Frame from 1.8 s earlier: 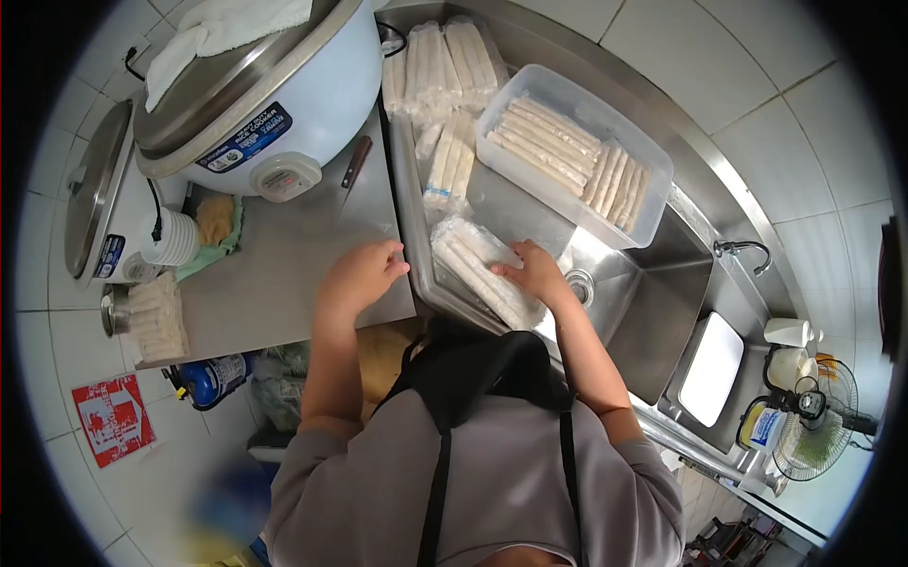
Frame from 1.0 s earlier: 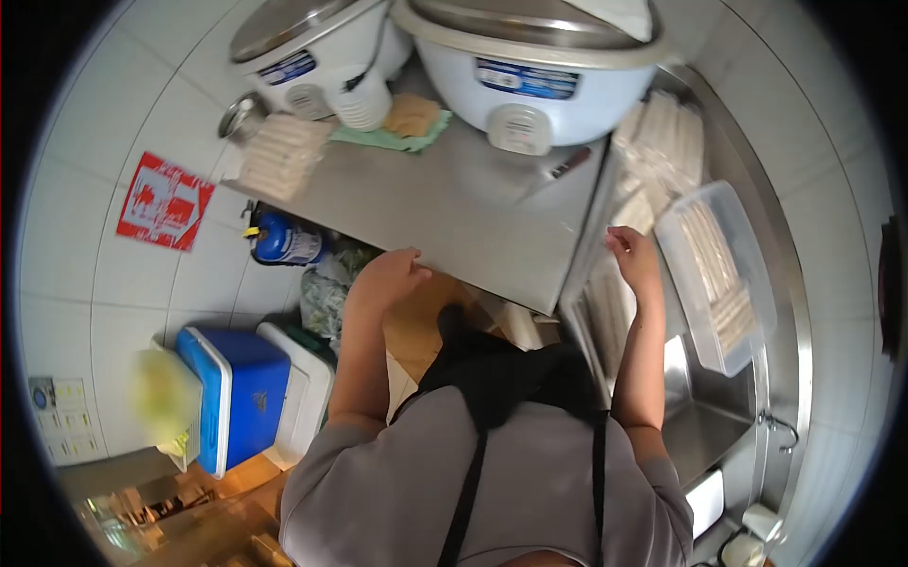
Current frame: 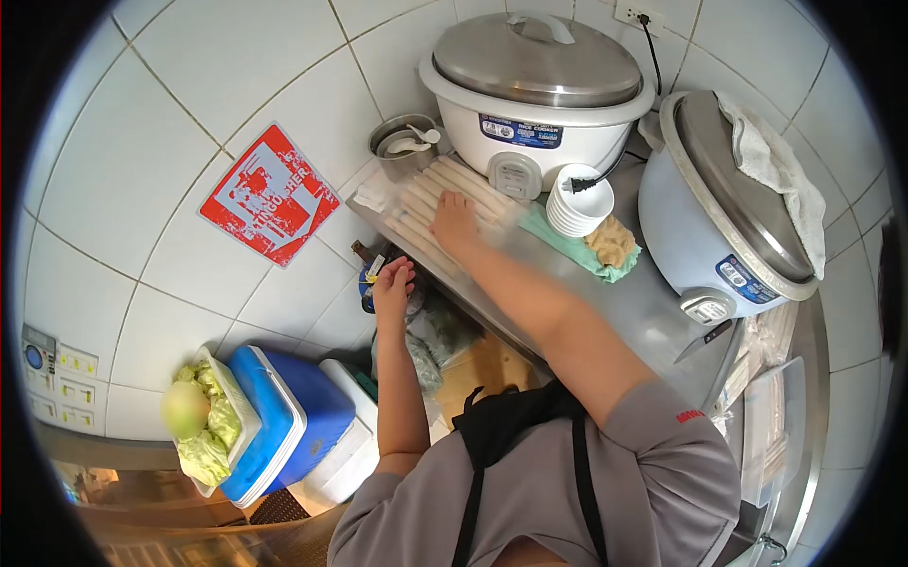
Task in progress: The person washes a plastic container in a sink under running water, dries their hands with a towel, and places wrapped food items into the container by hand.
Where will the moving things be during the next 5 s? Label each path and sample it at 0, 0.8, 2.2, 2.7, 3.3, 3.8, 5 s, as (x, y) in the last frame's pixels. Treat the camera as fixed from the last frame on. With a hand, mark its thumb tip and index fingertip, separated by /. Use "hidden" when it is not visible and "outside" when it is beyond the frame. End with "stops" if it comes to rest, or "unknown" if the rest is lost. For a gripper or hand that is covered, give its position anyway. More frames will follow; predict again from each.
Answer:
small plastic pack of rolls: (443, 214) (653, 351) (782, 419) (779, 451) hidden hidden hidden
small plastic pack of rolls: (420, 238) (420, 238) (420, 238) (420, 238) (428, 237) (456, 269) (763, 407)
left hand: (404, 266)/(405, 258) (518, 323)/(517, 325) (587, 378)/(577, 366) (477, 342)/(473, 334) (412, 287)/(415, 281) (423, 295)/(420, 288) (471, 403)/(470, 406)
right hand: (431, 220)/(445, 194) (669, 356)/(659, 344) (773, 420)/(772, 414) (599, 348)/(584, 328) (418, 252)/(436, 219) (462, 288)/(479, 274) (768, 419)/(779, 406)

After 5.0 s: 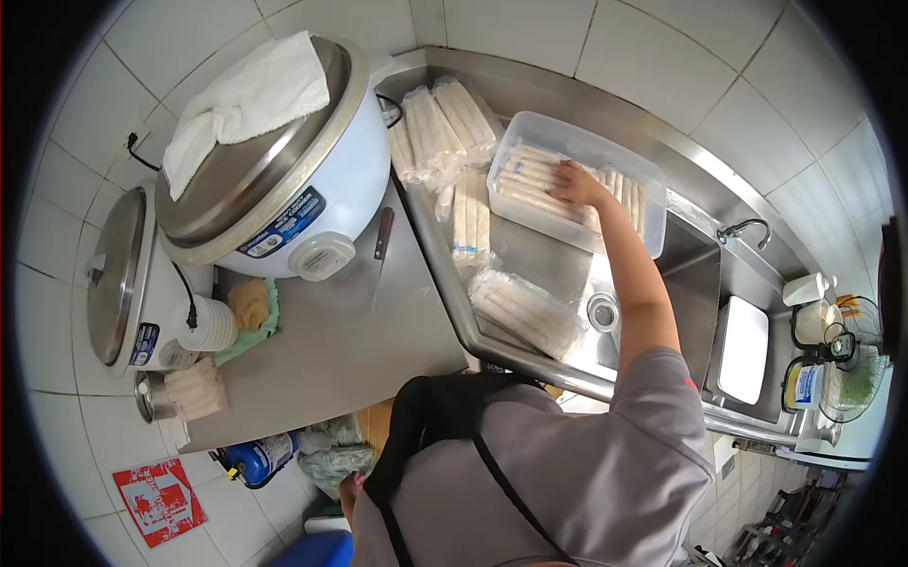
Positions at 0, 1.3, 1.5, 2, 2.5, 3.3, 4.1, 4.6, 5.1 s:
small plastic pack of rolls: (546, 186) hidden hidden hidden hidden (549, 206) stops
small plastic pack of rolls: (193, 381) (183, 384) (182, 387) (188, 398) (219, 414) (297, 397) (337, 374) (519, 181) (557, 150)
left hand: (354, 467)/(360, 467) (293, 496)/(295, 491) (277, 490)/(278, 484) (208, 439)/(211, 426) (213, 423)/(220, 399) (276, 416)/(250, 386) (313, 385)/(306, 369) (294, 399)/(288, 388) (326, 420)/(319, 411)
right hand: (552, 194)/(552, 169) (184, 393)/(172, 375) (179, 389)/(172, 376) (194, 412)/(181, 386) (239, 427)/(211, 406) (326, 385)/(306, 371) (353, 387)/(317, 364) (535, 209)/(530, 169) (558, 162)/(557, 133)

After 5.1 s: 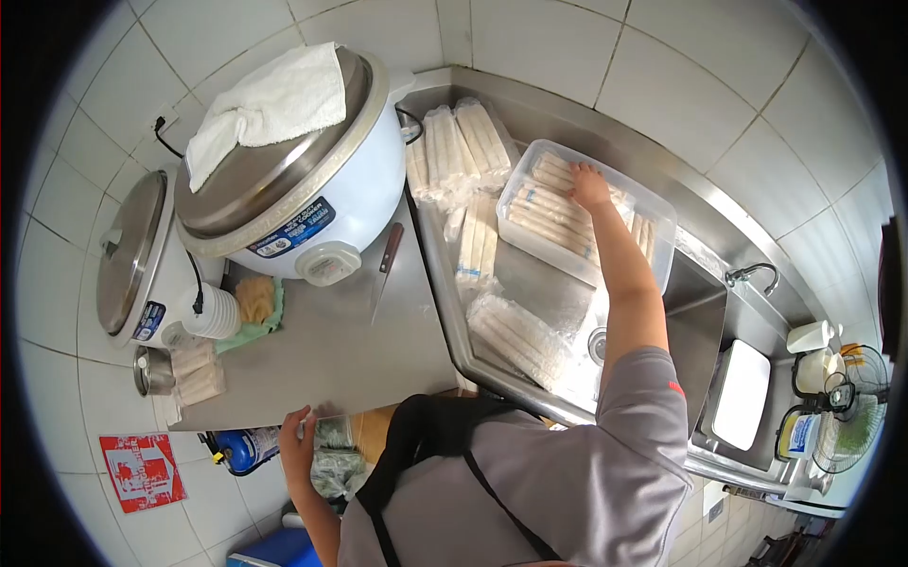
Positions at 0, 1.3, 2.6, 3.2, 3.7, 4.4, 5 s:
small plastic pack of rolls: (200, 381) (203, 386) (245, 381) (506, 261) (625, 239) hidden hidden
left hand: (313, 419)/(308, 410) (212, 443)/(212, 437) (231, 398)/(227, 382) (443, 292)/(455, 273) (368, 320)/(374, 308) (248, 394)/(253, 385) (231, 479)/(233, 471)
right hand: (571, 193)/(573, 163) (200, 413)/(183, 400) (221, 416)/(209, 367) (503, 282)/(521, 255) (616, 231)/(627, 233) (480, 266)/(470, 238) (189, 380)/(181, 367)

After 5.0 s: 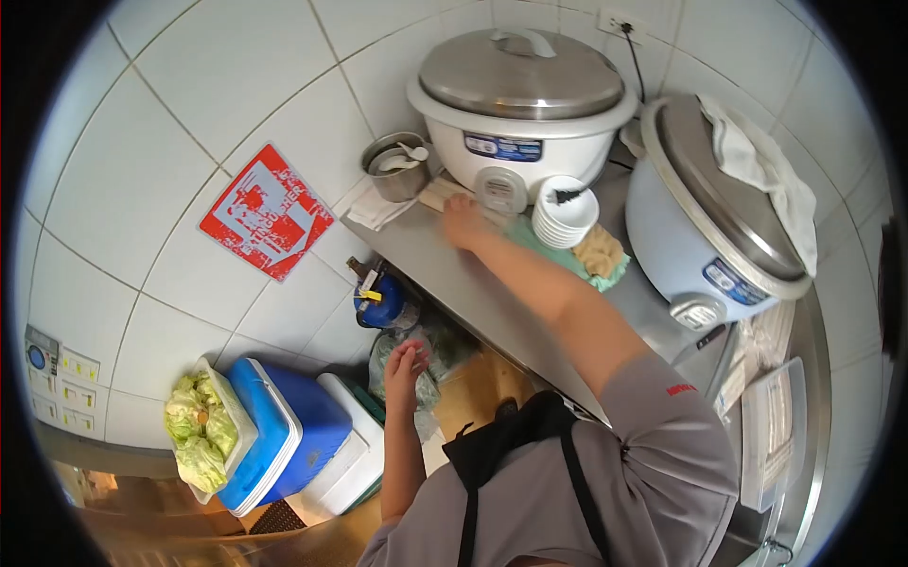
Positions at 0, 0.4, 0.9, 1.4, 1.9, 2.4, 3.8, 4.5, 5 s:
small plastic pack of rolls: (460, 203) (462, 208) (453, 205) (437, 229) (429, 299) (462, 292) (778, 475) (779, 478) (770, 472)
left hand: (409, 350)/(415, 343) (389, 343)/(394, 337) (410, 318)/(416, 314) (408, 293)/(418, 289) (413, 293)/(416, 287) (451, 293)/(457, 281) (686, 396)/(687, 389) (681, 402)/(679, 395) (698, 413)/(693, 407)
right hand: (448, 222)/(450, 203) (447, 222)/(447, 201) (445, 216)/(452, 187) (436, 244)/(436, 217) (431, 280)/(433, 268) (479, 310)/(485, 280) (775, 476)/(773, 478) (759, 485)/(759, 484) (785, 447)/(791, 452)

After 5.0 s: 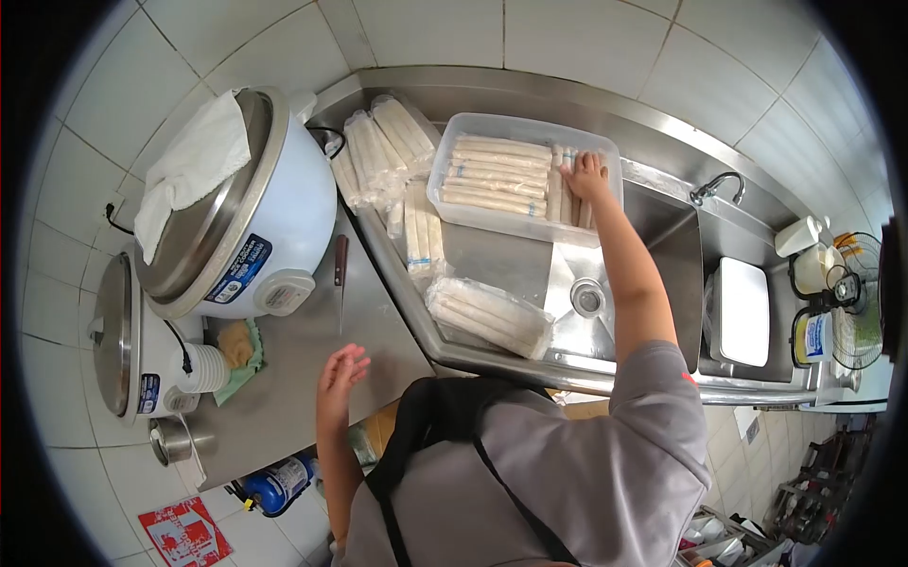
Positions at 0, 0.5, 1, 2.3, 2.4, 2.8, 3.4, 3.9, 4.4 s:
large plastic bag of white rolls: (490, 316) (490, 316) (487, 317) (490, 184) (490, 175) (498, 190) (492, 153) (500, 155) (486, 189)
left hand: (346, 358)/(353, 348) (356, 361)/(362, 349) (385, 344)/(391, 331) (337, 376)/(333, 368) stops
right hand: (562, 162)/(580, 149) (499, 240)/(511, 226) (494, 330)/(500, 299) (503, 191)/(495, 178) (503, 186)/(498, 170) (499, 187)/(495, 171) (509, 162)/(505, 138) (522, 170)/(508, 153) (490, 197)/(484, 177)

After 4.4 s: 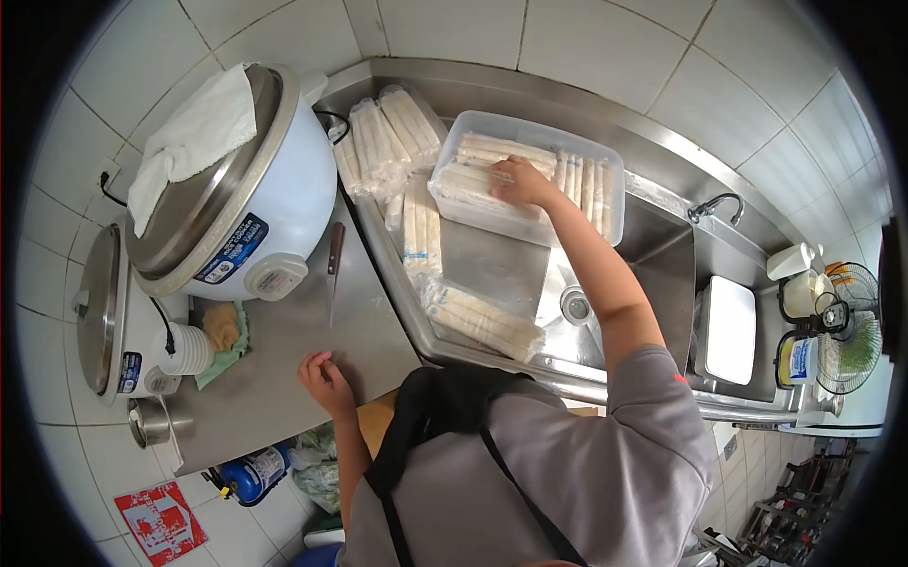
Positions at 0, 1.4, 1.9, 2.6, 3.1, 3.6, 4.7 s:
large plastic bag of white rolls: (490, 189) (497, 192) (504, 162) (471, 165) (505, 190) (493, 195) (497, 195)
left hand: (326, 364)/(327, 356) (326, 362)/(328, 356) (326, 364)/(328, 358) (464, 186)/(460, 184) (482, 163)/(484, 161) (401, 240)/(404, 236) (463, 301)/(465, 286)
right hand: (493, 197)/(488, 176) (495, 191)/(490, 172) (500, 163)/(502, 148) (475, 161)/(480, 138) (493, 189)/(487, 166) (498, 187)/(489, 178) (487, 300)/(492, 278)

